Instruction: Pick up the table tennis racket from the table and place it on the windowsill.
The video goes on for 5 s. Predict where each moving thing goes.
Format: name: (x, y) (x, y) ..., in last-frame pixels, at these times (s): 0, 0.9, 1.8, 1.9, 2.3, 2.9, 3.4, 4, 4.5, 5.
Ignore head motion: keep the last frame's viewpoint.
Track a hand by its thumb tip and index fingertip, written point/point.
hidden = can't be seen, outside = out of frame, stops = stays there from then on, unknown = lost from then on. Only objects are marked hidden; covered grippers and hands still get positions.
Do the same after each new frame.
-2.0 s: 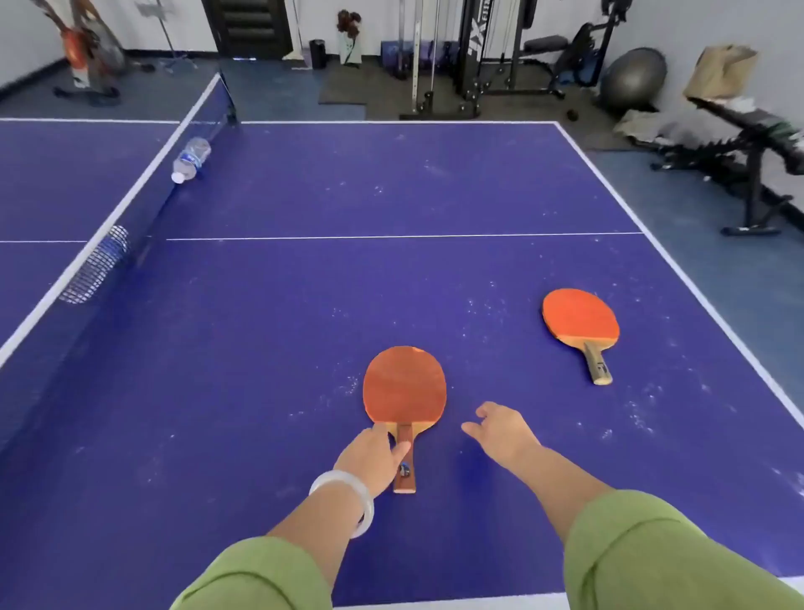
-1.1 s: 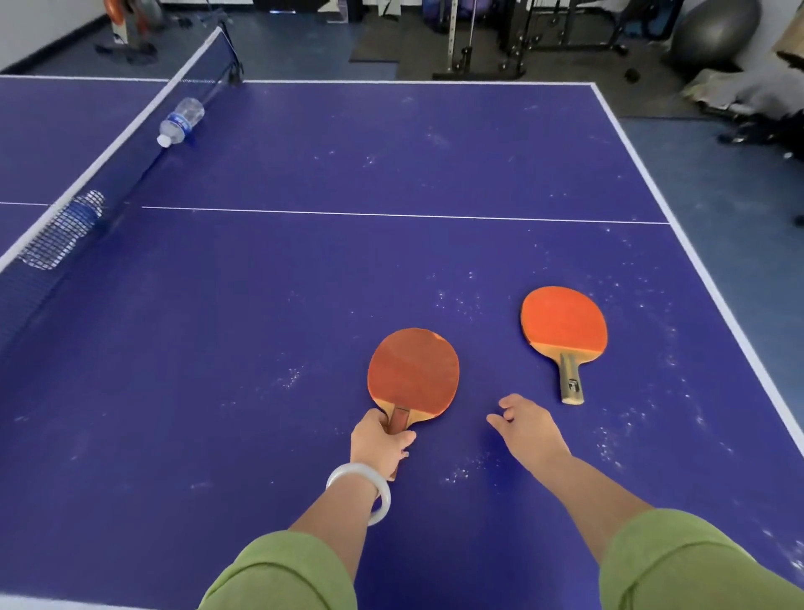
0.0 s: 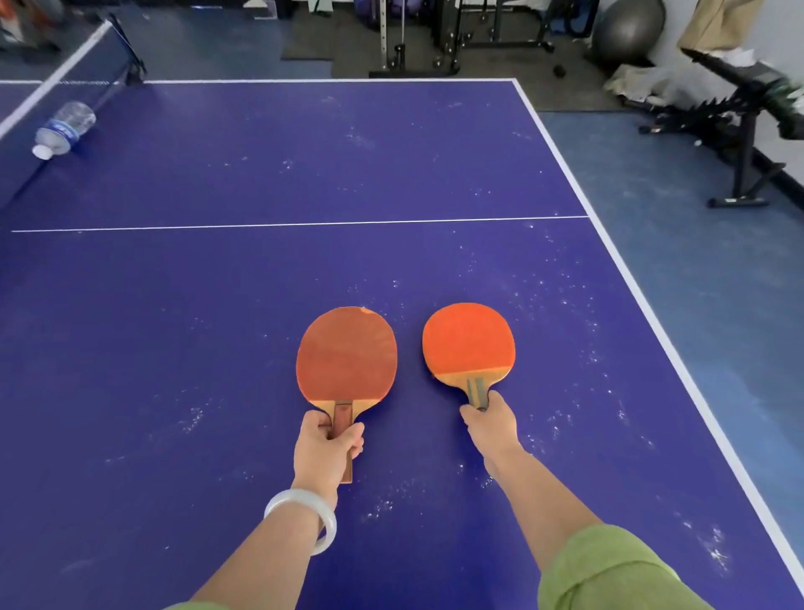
dark red table tennis racket: (347, 367) outside hidden hidden hidden hidden hidden hidden hidden hidden
bright red table tennis racket: (469, 351) outside hidden hidden hidden hidden hidden hidden hidden hidden
left hand: (357, 428)/(339, 427) outside unknown
right hand: (469, 413)/(478, 414) outside unknown

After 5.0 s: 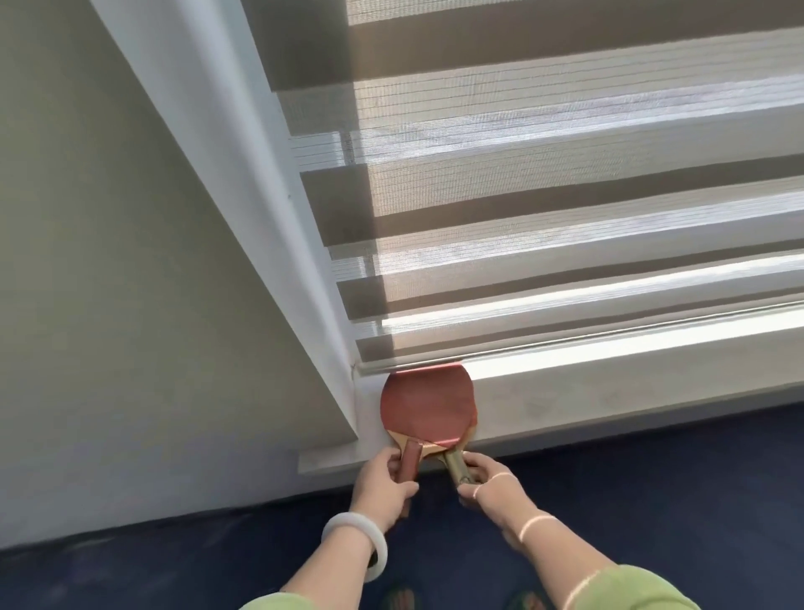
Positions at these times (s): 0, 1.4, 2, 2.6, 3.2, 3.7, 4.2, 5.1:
bright red table tennis racket: (459, 450) (442, 466) hidden hidden hidden hidden hidden hidden
left hand: (416, 487)/(408, 458) (411, 471)/(403, 447) (548, 475)/(540, 453) outside unknown
right hand: (462, 494)/(458, 457) (462, 484)/(450, 452) (612, 512)/(612, 499) outside unknown

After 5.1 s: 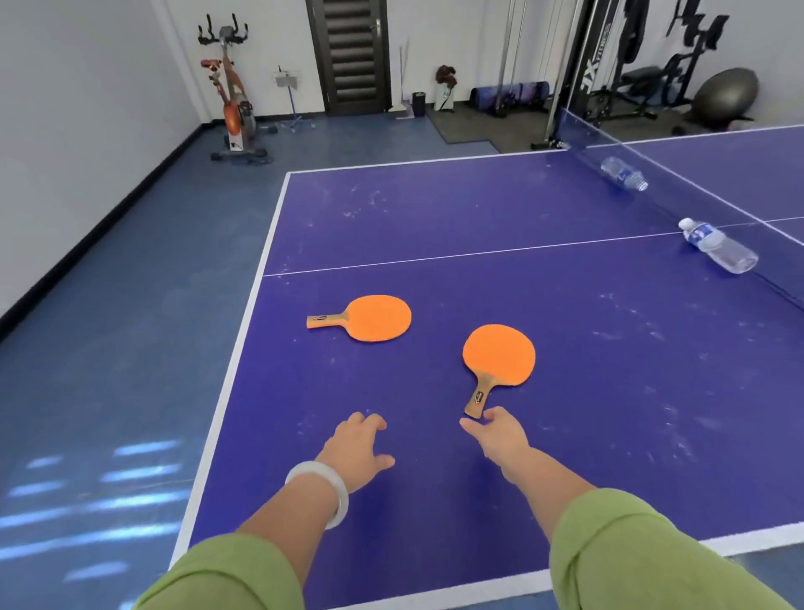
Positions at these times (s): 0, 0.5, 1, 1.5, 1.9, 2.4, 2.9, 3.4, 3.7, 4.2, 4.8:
orange table tennis racket: (498, 358) (499, 358) (467, 355) (422, 359) (422, 359) (425, 364) (436, 397) (522, 462) outside hidden hidden
orange table tennis racket: (373, 318) (373, 318) (373, 318) (373, 318) (372, 318) (368, 332) (373, 360) (429, 398) (644, 593) hidden hidden
left hand: (393, 453)/(384, 423) (404, 408)/(386, 372) (391, 407)/(370, 362) (345, 366)/(332, 329) (342, 341)/(331, 307) (336, 367)/(328, 355) (345, 396)/(338, 398) (395, 433)/(380, 443) outside unknown
right hand: (462, 418)/(484, 417) (464, 393)/(499, 398) (450, 389)/(457, 395) (395, 386)/(398, 396) (394, 388)/(398, 398) (395, 394)/(400, 403) (408, 439)/(410, 446) (478, 515)/(483, 527) outside unknown

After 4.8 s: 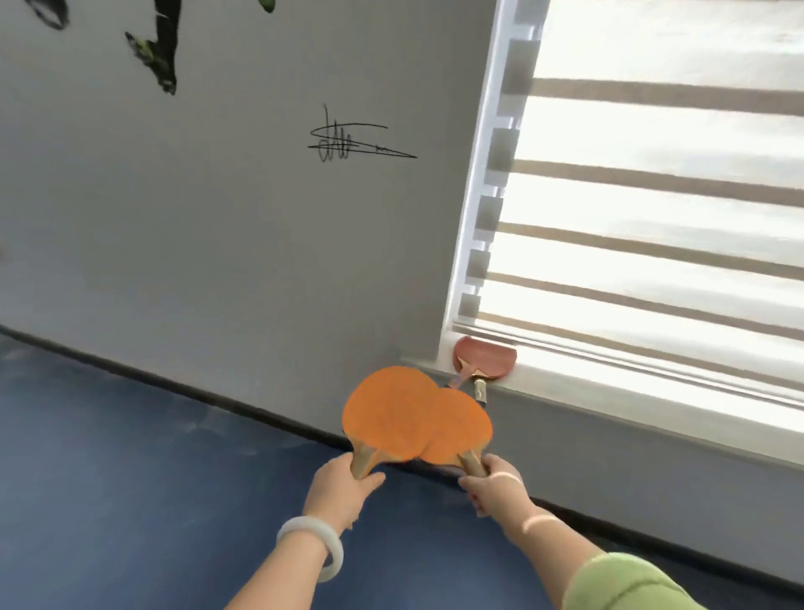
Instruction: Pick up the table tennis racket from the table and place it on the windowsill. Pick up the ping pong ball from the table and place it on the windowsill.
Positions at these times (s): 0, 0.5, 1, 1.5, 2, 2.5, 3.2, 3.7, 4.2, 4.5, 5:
orange table tennis racket: (460, 429) (517, 366) (515, 359) (510, 357) (509, 358) (493, 373) (494, 377) hidden hidden hidden hidden
orange table tennis racket: (391, 416) (471, 364) (480, 358) (479, 356) (480, 359) (482, 358) (483, 354) stops
left hand: (378, 473)/(369, 481) (461, 389)/(450, 393) (468, 373)/(462, 374) (467, 374)/(457, 366) (463, 371)/(454, 364) (467, 369)/(460, 363) (463, 363)/(457, 354) (379, 339)/(369, 335) (127, 433)/(104, 433) outside unknown
right hand: (465, 487)/(472, 481) (511, 408)/(516, 403) (498, 393)/(503, 381) (492, 386)/(499, 382) (491, 388)/(499, 385) (481, 387)/(488, 384) (493, 376)/(497, 377) (412, 344)/(409, 338) (219, 388)/(214, 376) outside outside

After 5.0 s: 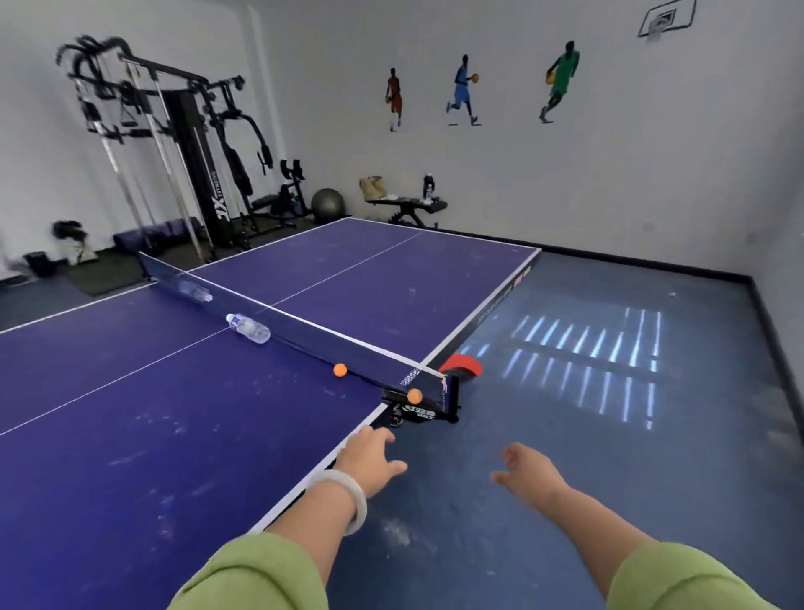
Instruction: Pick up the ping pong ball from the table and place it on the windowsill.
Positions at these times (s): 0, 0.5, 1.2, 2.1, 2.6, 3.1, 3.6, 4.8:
orange ping pong ball: (339, 370) (339, 370) (339, 370) (354, 391) (399, 414) outside hidden hidden
orange ping pong ball: (413, 396) (413, 396) (412, 397) (402, 403) (438, 430) outside hidden hidden
left hand: (404, 462)/(391, 438) (356, 406)/(347, 395) (341, 394)/(338, 378) (356, 392)/(359, 384) (404, 421)/(403, 410) outside unknown
right hand: (492, 475)/(504, 459) (409, 406)/(416, 398) (408, 402)/(407, 393) (392, 407)/(400, 399) (425, 432)/(435, 425) outside unknown

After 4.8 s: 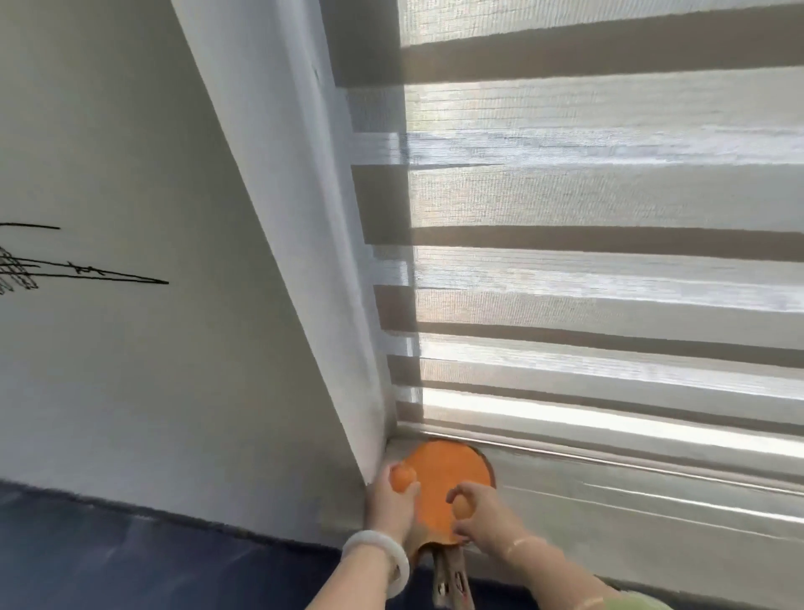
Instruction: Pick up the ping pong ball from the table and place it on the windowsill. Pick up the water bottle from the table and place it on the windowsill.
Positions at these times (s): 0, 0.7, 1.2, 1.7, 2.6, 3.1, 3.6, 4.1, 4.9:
orange ping pong ball: (402, 477) (403, 445) (400, 444) (398, 443) (395, 442) (395, 442) (395, 442) (395, 442) hidden
orange ping pong ball: (462, 506) (452, 478) (431, 461) (396, 454) (390, 465) (388, 490) (388, 490) (388, 490) hidden
left hand: (416, 486)/(407, 469) (412, 443)/(402, 430) (406, 457)/(399, 433) (397, 503)/(393, 474) (393, 523)/(378, 495) (393, 520)/(376, 495) (402, 510)/(380, 487) (385, 535)/(358, 510) unknown
right hand: (459, 530)/(445, 506) (443, 492)/(441, 465) (423, 467)/(428, 447) (396, 454)/(385, 450) (389, 469)/(380, 453) (397, 469)/(390, 447) (407, 487)/(400, 462) (392, 532)/(385, 507) outside

